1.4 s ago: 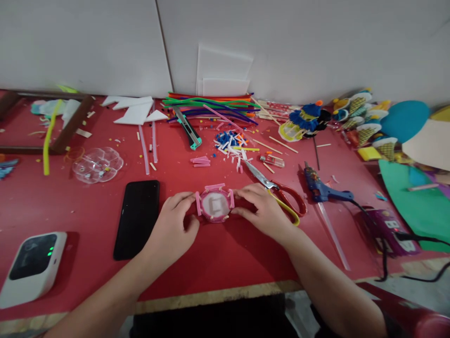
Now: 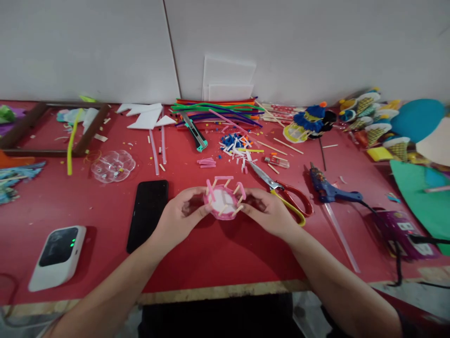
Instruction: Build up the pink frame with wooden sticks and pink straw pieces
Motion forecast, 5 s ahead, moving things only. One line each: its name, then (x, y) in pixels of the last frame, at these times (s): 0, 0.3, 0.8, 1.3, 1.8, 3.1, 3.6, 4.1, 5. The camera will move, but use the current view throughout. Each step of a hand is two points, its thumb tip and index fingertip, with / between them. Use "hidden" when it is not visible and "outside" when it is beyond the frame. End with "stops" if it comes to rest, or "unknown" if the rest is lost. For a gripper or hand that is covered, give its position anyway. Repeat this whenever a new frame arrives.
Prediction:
pink straw and stick frame: (224, 200) (222, 201) (221, 198) (220, 197) (219, 195) (209, 188) (208, 189) (207, 191) (214, 212)
blue hot glue gun: (326, 190) (326, 190) (326, 190) (326, 190) (326, 190) (326, 190) (323, 188) (321, 187) (285, 186)
left hand: (211, 206)/(209, 193) (215, 211)/(213, 200) (224, 218)/(222, 216) (224, 219)/(223, 216) (218, 217)/(216, 211) (200, 198)/(199, 185) unknown
right hand: (237, 206)/(234, 199) (237, 203)/(235, 199) (242, 217)/(235, 213) (236, 217)/(229, 218) (251, 202)/(249, 186) (262, 203)/(261, 200) unknown

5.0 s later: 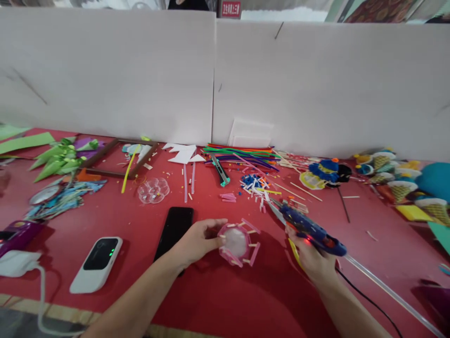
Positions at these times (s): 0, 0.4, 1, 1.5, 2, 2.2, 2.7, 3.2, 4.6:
pink straw and stick frame: (237, 243) (228, 220) (236, 222) (236, 219) (238, 220) (238, 220) (237, 219) (236, 219) (233, 216)
blue hot glue gun: (309, 230) (311, 233) (302, 244) (292, 255) stops
left hand: (230, 242)/(229, 224) (223, 224)/(219, 212) (232, 233)/(228, 213) (227, 238)/(230, 218) (227, 239)/(232, 219) (227, 238)/(232, 219) (225, 236)/(231, 217) (224, 235)/(229, 218) (227, 232)/(224, 214)

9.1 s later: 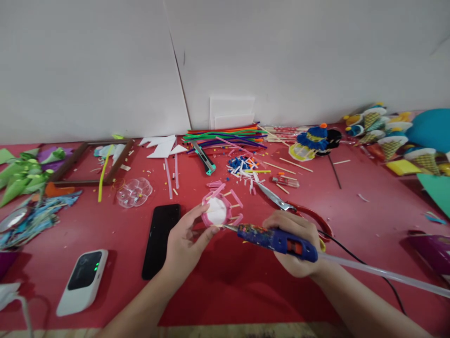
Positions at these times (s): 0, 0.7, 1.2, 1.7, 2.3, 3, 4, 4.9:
right hand: (276, 243)/(269, 237) (277, 244)/(271, 239) (277, 244)/(271, 238) (276, 245)/(271, 238) (275, 244)/(270, 238) (276, 244)/(270, 237) (277, 243)/(270, 234) (276, 233)/(269, 226)

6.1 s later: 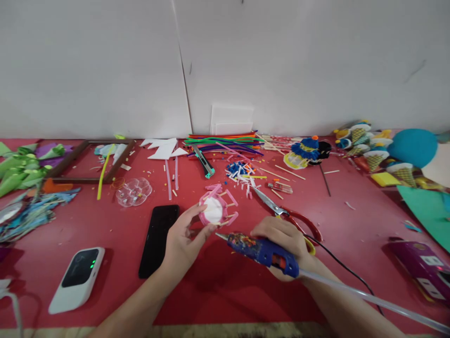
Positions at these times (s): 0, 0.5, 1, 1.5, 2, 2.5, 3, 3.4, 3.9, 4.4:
pink straw and stick frame: (215, 208) (217, 210) (215, 209) (221, 215) (222, 221) stops
blue hot glue gun: (263, 252) (267, 243) (272, 238) (296, 224) (320, 215) (323, 218) stops
short pink straw piece: hidden hidden hidden hidden hidden hidden hidden hidden (219, 189) (231, 184)
left hand: (212, 225)/(206, 209) (213, 228)/(207, 211) (211, 226)/(205, 209) (217, 230)/(211, 217) (216, 236)/(202, 217) (219, 245)/(203, 216) (218, 246)/(204, 209) (218, 246)/(202, 211) (223, 248)/(201, 210) (221, 244)/(205, 209)
right hand: (264, 253)/(254, 241) (264, 245)/(256, 231) (266, 240)/(262, 228) (299, 227)/(292, 214) (344, 224)/(320, 210) (284, 193)/(277, 192) (215, 195)/(215, 196) (218, 192)/(218, 191) (219, 194)/(218, 193) (234, 189)/(229, 190)

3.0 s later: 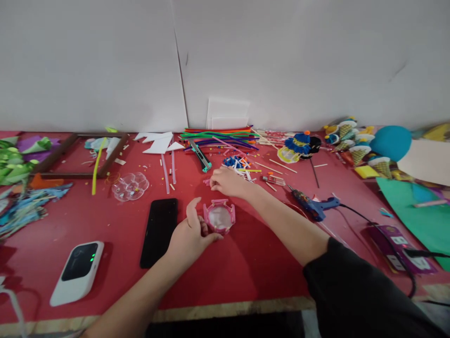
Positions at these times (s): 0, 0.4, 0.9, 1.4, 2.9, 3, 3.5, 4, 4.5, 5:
short pink straw piece: hidden hidden (216, 183) (228, 177) (233, 196) (234, 196) (235, 197) (246, 193) (240, 210) (241, 209)
left hand: (216, 236)/(202, 202) (217, 236)/(201, 204) (221, 237)/(200, 203) (218, 234)/(204, 201) (220, 230)/(200, 195) (220, 229)/(201, 195) (219, 228)/(204, 198) (219, 228)/(204, 198) (219, 228)/(204, 196) (225, 229)/(203, 195)
right hand: (212, 189)/(212, 190) (215, 185)/(215, 185) (216, 188)/(215, 186) (231, 182)/(226, 183) (233, 213)/(230, 201) (232, 213)/(229, 201) (233, 212)/(228, 200) (241, 201)/(237, 197) (240, 217)/(238, 199) (240, 216)/(238, 202)

